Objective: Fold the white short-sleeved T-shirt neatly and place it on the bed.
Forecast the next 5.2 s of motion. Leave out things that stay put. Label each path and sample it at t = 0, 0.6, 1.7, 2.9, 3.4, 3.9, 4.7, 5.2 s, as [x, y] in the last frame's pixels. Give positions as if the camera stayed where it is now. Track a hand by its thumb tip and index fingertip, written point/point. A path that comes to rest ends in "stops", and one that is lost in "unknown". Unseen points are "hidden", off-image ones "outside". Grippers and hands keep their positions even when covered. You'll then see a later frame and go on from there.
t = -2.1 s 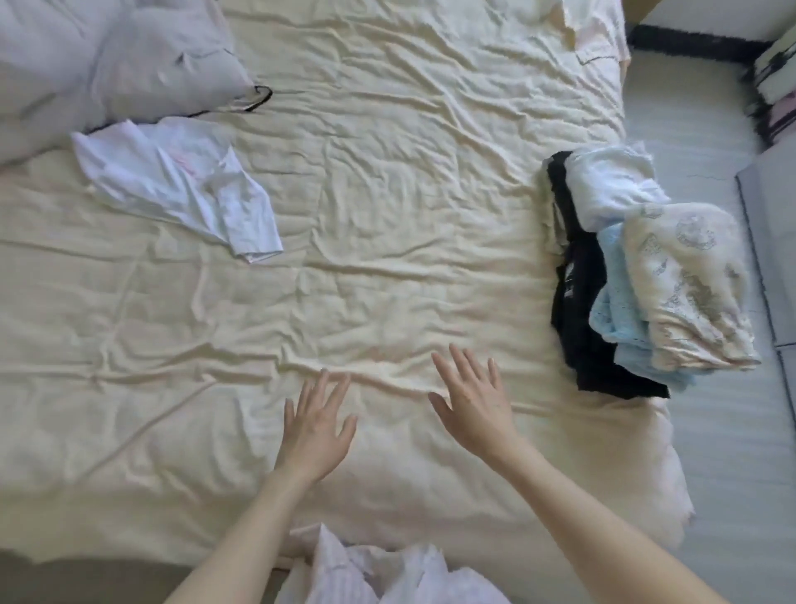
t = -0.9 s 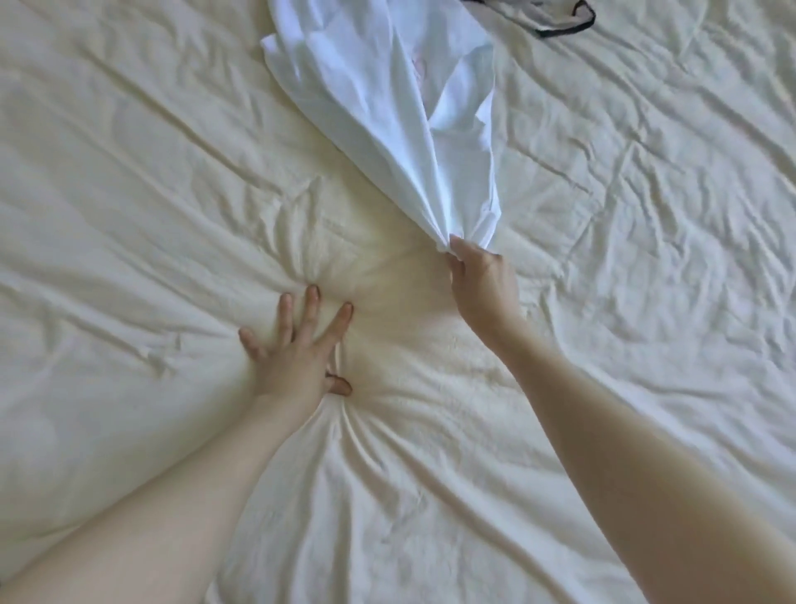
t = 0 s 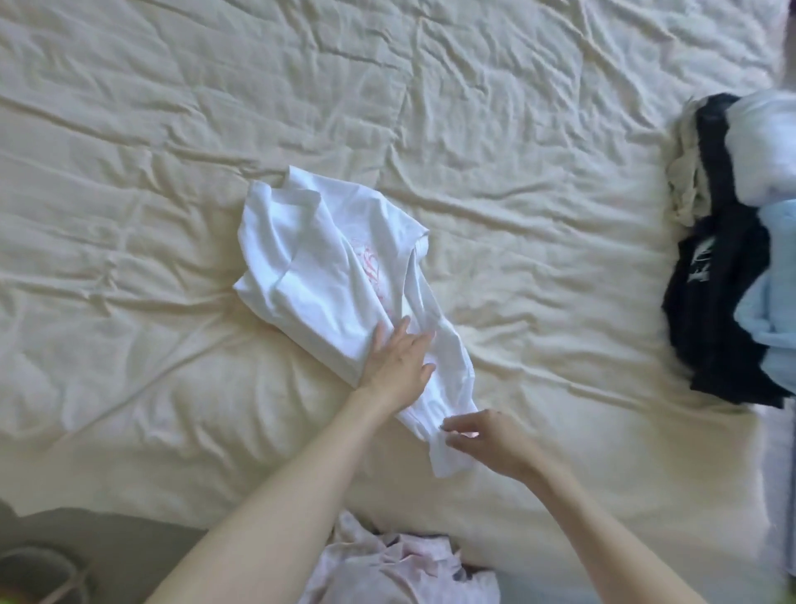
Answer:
white short-sleeved T-shirt with pink lettering: [354, 293] [356, 310] hidden hidden hidden [208, 223] outside [58, 416]
left hand: [427, 356]/[427, 323] [425, 379]/[449, 366] unknown
right hand: [449, 431]/[446, 431] [465, 349]/[444, 337] unknown

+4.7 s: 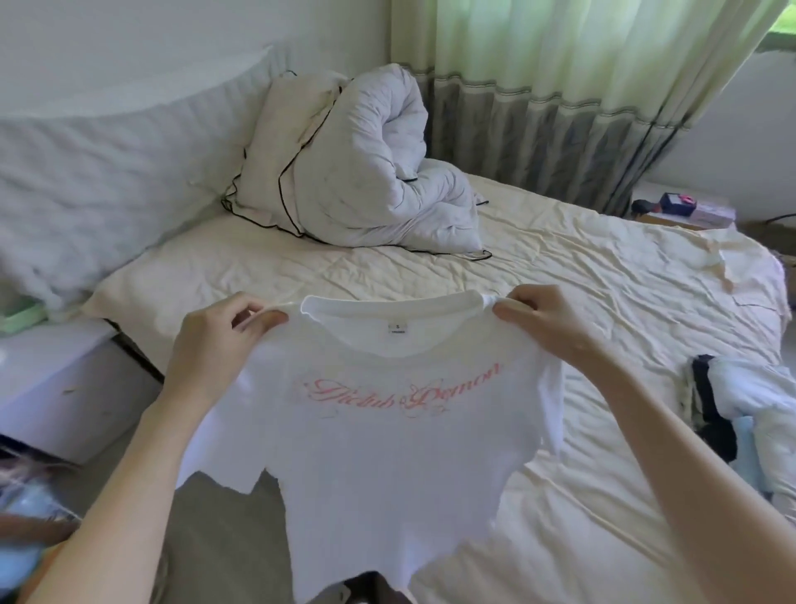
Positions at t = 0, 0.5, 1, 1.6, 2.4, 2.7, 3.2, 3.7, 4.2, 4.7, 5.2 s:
white short-sleeved T-shirt with pink lettering: [392, 436] [344, 353] [348, 355] [350, 354] [349, 354] [345, 341] [353, 354] [349, 350] [354, 370] [358, 362] [357, 359]
left hand: [284, 313]/[268, 327] [283, 279]/[268, 289] [313, 289]/[302, 294] [302, 317]/[302, 315] [283, 315]/[278, 318] [302, 306]/[304, 304] [302, 351]/[299, 349] [303, 352]/[295, 359] [342, 359]/[341, 341] [363, 369]/[361, 350] [360, 363]/[362, 347]
right hand: [498, 307]/[511, 323] [398, 275]/[401, 282] [386, 287]/[390, 292] [338, 342]/[345, 328] [292, 354]/[297, 344] [319, 342]/[316, 335] [305, 310]/[310, 316] [315, 326]/[314, 319] [403, 332]/[410, 335] [423, 317]/[423, 316] [426, 311]/[427, 310]

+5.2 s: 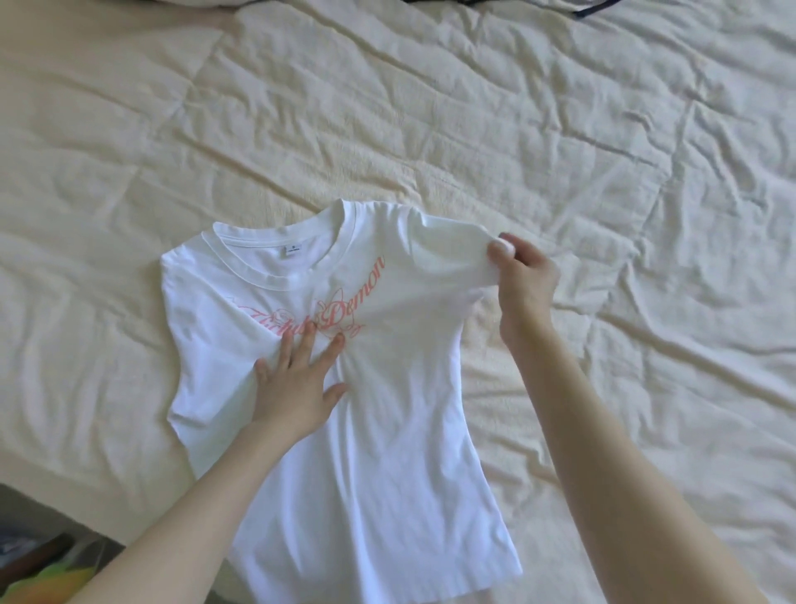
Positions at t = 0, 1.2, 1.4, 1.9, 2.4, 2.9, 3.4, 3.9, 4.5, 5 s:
white short-sleeved T-shirt with pink lettering: [336, 399] [371, 382] [375, 380] [349, 396] [352, 397] [333, 396] [333, 399] [334, 471] [373, 553] [347, 524]
left hand: [344, 379]/[338, 330] [498, 238]/[501, 235] [498, 211]/[506, 222] [332, 266]/[355, 262] [416, 243]/[401, 222] [378, 517]/[385, 466] [250, 566]/[239, 559] outside outside outside
right hand: [493, 243]/[493, 234] [469, 320]/[495, 334] [474, 313]/[487, 313] [430, 367]/[430, 347] [410, 355]/[415, 310] [465, 447]/[473, 463] [497, 543]/[499, 555] [546, 573]/[556, 587] outside [546, 450]/[547, 474]

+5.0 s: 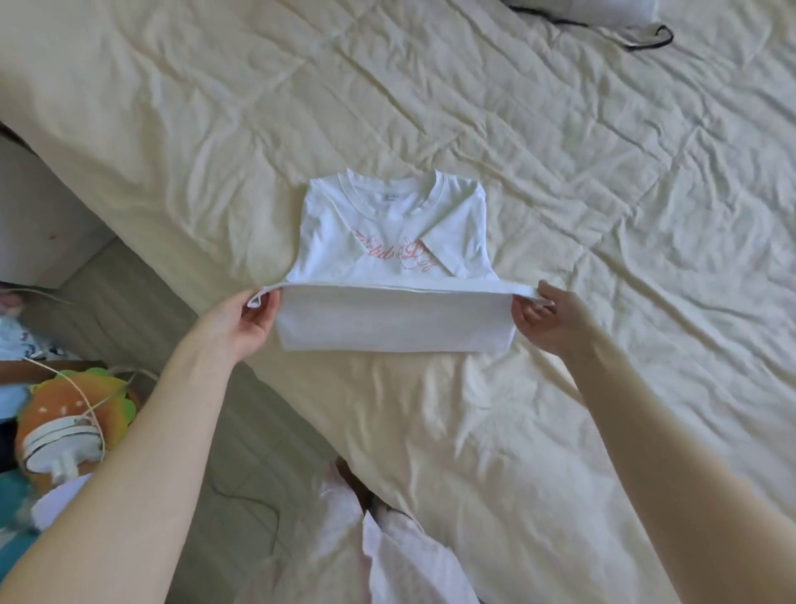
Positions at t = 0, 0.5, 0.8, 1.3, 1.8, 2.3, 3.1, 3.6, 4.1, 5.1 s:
white short-sleeved T-shirt with pink lettering: [396, 274] [391, 239] [388, 233] [391, 235] [406, 226] [450, 229] [446, 236] [443, 341] [431, 311] [433, 314]
left hand: [265, 285]/[267, 286] [271, 178]/[288, 180] [314, 220]/[321, 209] [283, 268]/[276, 280] [333, 230]/[323, 238] [440, 300]/[448, 284] [380, 311]/[404, 286] [396, 385]/[399, 384] [381, 280]/[374, 276] [385, 308]/[380, 295]
right hand: [532, 281]/[529, 291] [512, 167]/[503, 179] [449, 198]/[449, 194] [435, 281]/[438, 249] [419, 282]/[408, 278] [503, 266]/[498, 272] [493, 288]/[494, 291] [509, 397]/[518, 397] [468, 303]/[471, 281] [482, 302]/[485, 307]

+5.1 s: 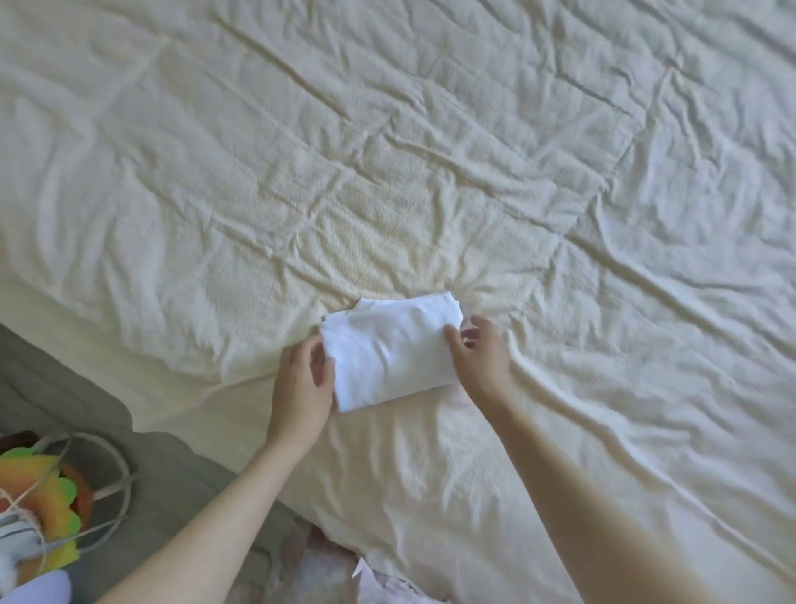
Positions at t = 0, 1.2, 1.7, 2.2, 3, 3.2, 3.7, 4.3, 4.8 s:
white short-sleeved T-shirt with pink lettering: [392, 350] outside outside outside outside outside outside outside outside
left hand: [330, 356]/[322, 337] outside outside outside outside outside outside outside outside
right hand: [449, 326]/[453, 328] outside outside outside outside outside outside outside outside

